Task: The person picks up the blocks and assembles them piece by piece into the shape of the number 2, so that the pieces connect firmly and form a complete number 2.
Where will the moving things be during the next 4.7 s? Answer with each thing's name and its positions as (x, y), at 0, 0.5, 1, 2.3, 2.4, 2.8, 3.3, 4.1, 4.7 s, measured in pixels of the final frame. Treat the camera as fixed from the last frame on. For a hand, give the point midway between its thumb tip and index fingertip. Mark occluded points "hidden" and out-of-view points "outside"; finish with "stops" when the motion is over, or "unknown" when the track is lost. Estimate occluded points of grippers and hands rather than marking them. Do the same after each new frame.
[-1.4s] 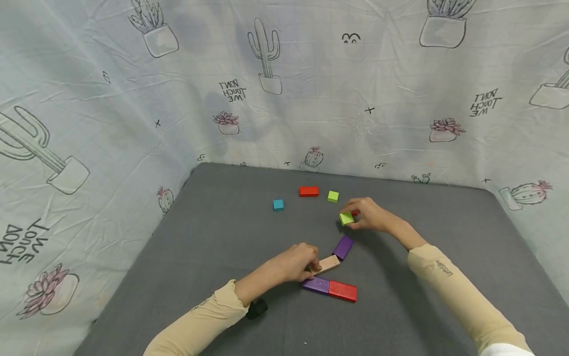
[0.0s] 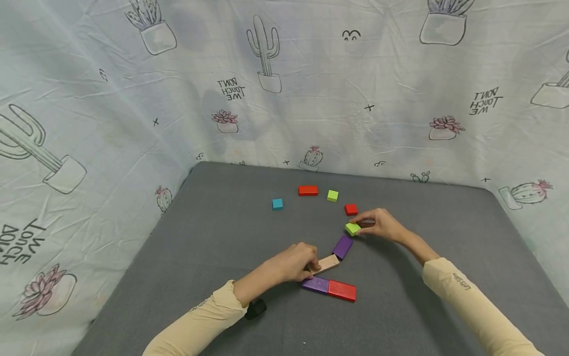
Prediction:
small red square block: (351, 210) (351, 210) (351, 210) (351, 210) (351, 210) (351, 210) (351, 209) (354, 198) (351, 195)
right hand: (352, 230) (350, 232) (348, 232) (351, 235) (351, 234) (354, 210) (352, 207) (356, 200) (352, 198)

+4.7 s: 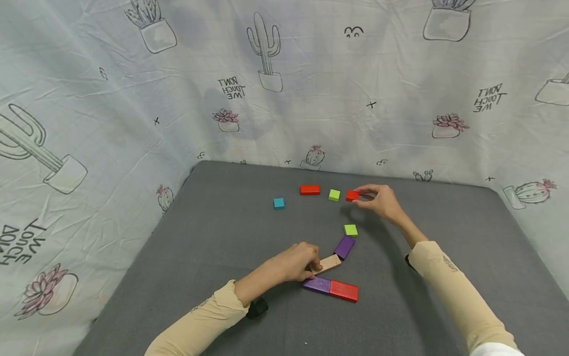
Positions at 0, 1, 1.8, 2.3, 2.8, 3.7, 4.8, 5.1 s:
small red square block: (352, 196) (342, 211) (345, 207) (344, 212) (345, 217) stops
right hand: (354, 199) (344, 213) (346, 209) (345, 212) (345, 217) (349, 206) (332, 194) (337, 189)

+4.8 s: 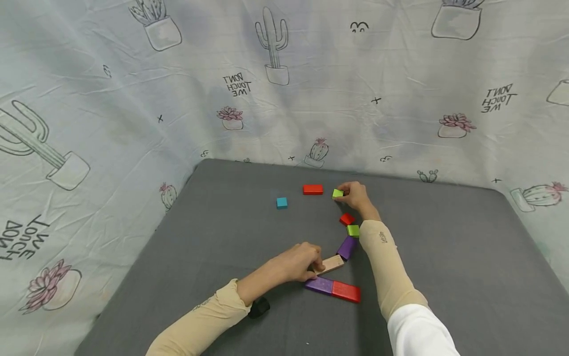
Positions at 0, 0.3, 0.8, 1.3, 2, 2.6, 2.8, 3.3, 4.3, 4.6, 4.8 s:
small lime green square block: (338, 194) (342, 189) (350, 183) (345, 184) (338, 190) (334, 199) (334, 201) (338, 205) (335, 211) (335, 212) (334, 216)
right hand: (336, 194) (341, 190) (349, 184) (344, 185) (337, 192) (333, 201) (333, 203) (336, 208) (332, 212) (333, 211) (334, 199)

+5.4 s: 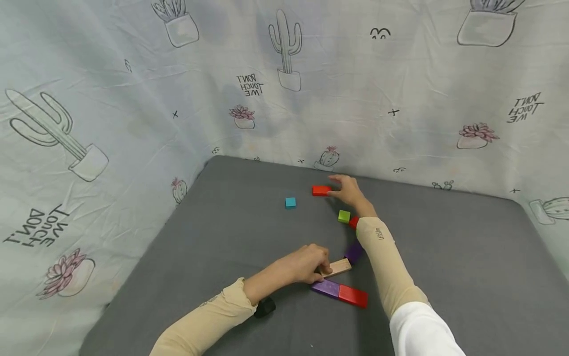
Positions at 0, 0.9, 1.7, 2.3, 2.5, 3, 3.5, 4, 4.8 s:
red rectangular block: (322, 191) (320, 197) (329, 185) (324, 194) (323, 196) (316, 205) (314, 218) (315, 221) (317, 227)
left hand: (325, 279) (308, 288) stops
right hand: (327, 185) (323, 197) (332, 188) (327, 197) (325, 198) (319, 207) (317, 219) (317, 221) (319, 227)

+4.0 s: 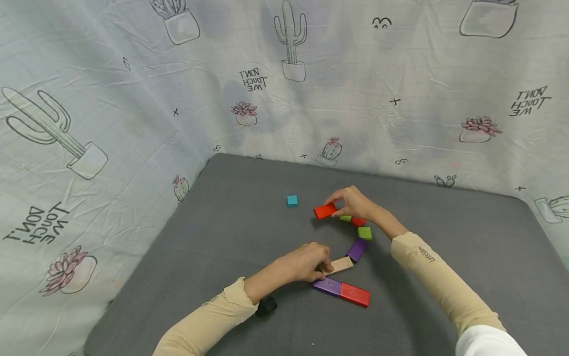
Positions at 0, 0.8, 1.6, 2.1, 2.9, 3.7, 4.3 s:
small blue square block: (292, 200) (292, 200) (292, 200) (292, 200) (292, 200) (295, 195) (309, 192)
right hand: (326, 212) (329, 218) (331, 216) (325, 198) (292, 197) (297, 197) (311, 194)

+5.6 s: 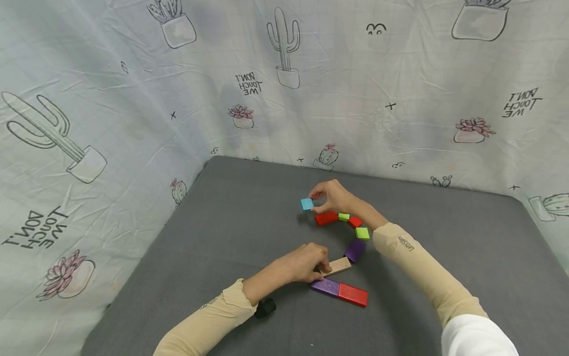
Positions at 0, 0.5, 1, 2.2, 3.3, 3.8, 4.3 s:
small blue square block: (307, 204) (306, 214) (307, 220) (311, 226) stops
right hand: (309, 206) (308, 215) (307, 221) (309, 226) (312, 222) (328, 206) (349, 216)

